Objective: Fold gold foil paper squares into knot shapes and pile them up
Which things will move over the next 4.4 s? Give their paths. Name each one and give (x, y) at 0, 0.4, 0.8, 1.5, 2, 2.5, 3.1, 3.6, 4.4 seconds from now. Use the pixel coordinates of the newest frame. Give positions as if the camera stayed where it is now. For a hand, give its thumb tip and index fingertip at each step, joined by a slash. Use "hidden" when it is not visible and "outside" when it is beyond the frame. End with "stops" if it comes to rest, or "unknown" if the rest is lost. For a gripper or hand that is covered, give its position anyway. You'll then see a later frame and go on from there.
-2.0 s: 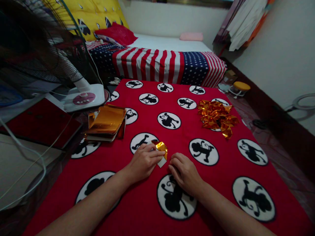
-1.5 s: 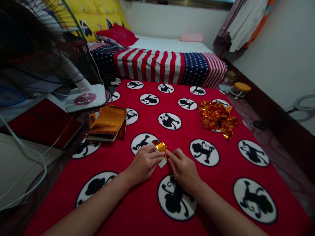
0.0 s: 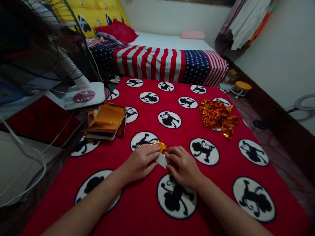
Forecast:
right hand: (169, 164)/(164, 158) (170, 166)/(164, 155) (173, 162)/(164, 156) (171, 157)/(164, 155) stops

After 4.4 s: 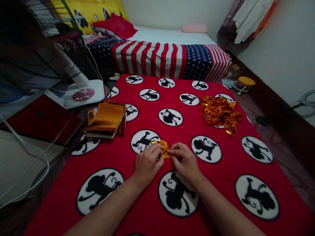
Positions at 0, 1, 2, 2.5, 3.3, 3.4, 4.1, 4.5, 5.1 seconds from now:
folded gold foil paper: (163, 149) (163, 148) (163, 149) (163, 148) (168, 144) (169, 145) (169, 150) stops
left hand: (161, 155)/(163, 155) (162, 155)/(167, 153) (162, 156)/(167, 153) (162, 155)/(167, 153) (167, 147)/(170, 145) (165, 147)/(170, 146) (165, 147)/(171, 148) (165, 151)/(169, 147) (164, 148)/(167, 150)
right hand: (172, 154)/(166, 153) (168, 155)/(166, 152) (172, 158)/(168, 154) (171, 156)/(173, 162) (173, 139)/(176, 143) (173, 140)/(176, 143) (169, 137)/(171, 137) (173, 138)/(173, 136) (178, 159)/(173, 155)

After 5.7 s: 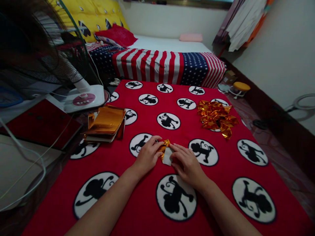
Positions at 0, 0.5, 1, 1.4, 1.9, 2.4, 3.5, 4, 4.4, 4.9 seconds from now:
left hand: (160, 151)/(165, 144) (162, 151)/(167, 146) (162, 152)/(165, 149) (162, 156)/(163, 158) (162, 156)/(164, 158) (162, 157)/(164, 157) (162, 157)/(164, 158) (161, 156)/(164, 158) (160, 155)/(164, 156) (162, 158)/(164, 156)
right hand: (175, 163)/(171, 160) (175, 164)/(169, 161) (173, 164)/(170, 162) (176, 163)/(168, 160) (172, 161)/(167, 158) (172, 159)/(167, 157) (167, 156)/(168, 156) (168, 154)/(169, 156) (168, 156)/(168, 157) (167, 158)/(168, 159)

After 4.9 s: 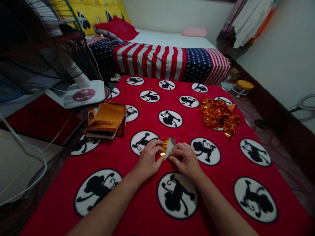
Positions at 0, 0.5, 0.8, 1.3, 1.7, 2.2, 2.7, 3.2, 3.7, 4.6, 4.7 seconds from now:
right hand: (169, 156)/(170, 157) (168, 155)/(169, 156) (169, 154)/(170, 155) (169, 152)/(171, 155) (170, 152)/(170, 156) (170, 152)/(171, 156) (170, 152)/(171, 156) (170, 152)/(171, 156) (170, 153)/(171, 156) (174, 154)/(175, 153) (177, 154)/(176, 154)

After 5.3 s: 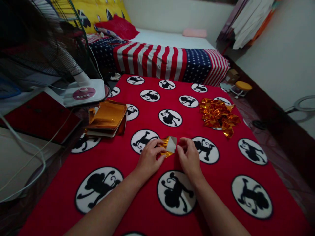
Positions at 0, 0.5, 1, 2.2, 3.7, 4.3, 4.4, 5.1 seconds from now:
folded gold foil paper: (169, 146) (167, 147) (167, 147) (171, 153) (169, 157) (171, 155) (171, 155) (167, 154)
left hand: (164, 155)/(168, 153) (164, 154)/(168, 153) (165, 155)/(168, 153) (164, 155)/(165, 153) (164, 162)/(167, 158) (165, 157)/(166, 158) (164, 158)/(165, 159) (162, 155)/(161, 158)
right hand: (180, 146)/(179, 142) (173, 147)/(170, 144) (173, 147)/(170, 145) (179, 147)/(180, 147) (179, 164)/(175, 161) (180, 163)/(174, 159) (179, 163)/(174, 160) (175, 158)/(172, 160)

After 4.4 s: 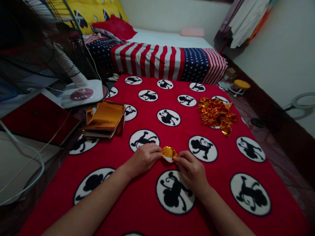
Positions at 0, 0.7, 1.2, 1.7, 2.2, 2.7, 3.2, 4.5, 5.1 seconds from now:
left hand: (162, 157)/(164, 158) (160, 155)/(159, 158) (160, 151)/(159, 154) (159, 149)/(157, 153) (160, 149)/(157, 153) (161, 149)/(157, 153) (162, 150)/(159, 152) (161, 150)/(158, 152) (159, 149)/(158, 151)
right hand: (177, 162)/(172, 159) (173, 158)/(171, 159) (173, 156)/(174, 157) (174, 154)/(174, 156) (174, 154)/(174, 156) (175, 154)/(174, 155) (176, 154)/(176, 157) (174, 152)/(174, 149) (172, 152)/(172, 153)

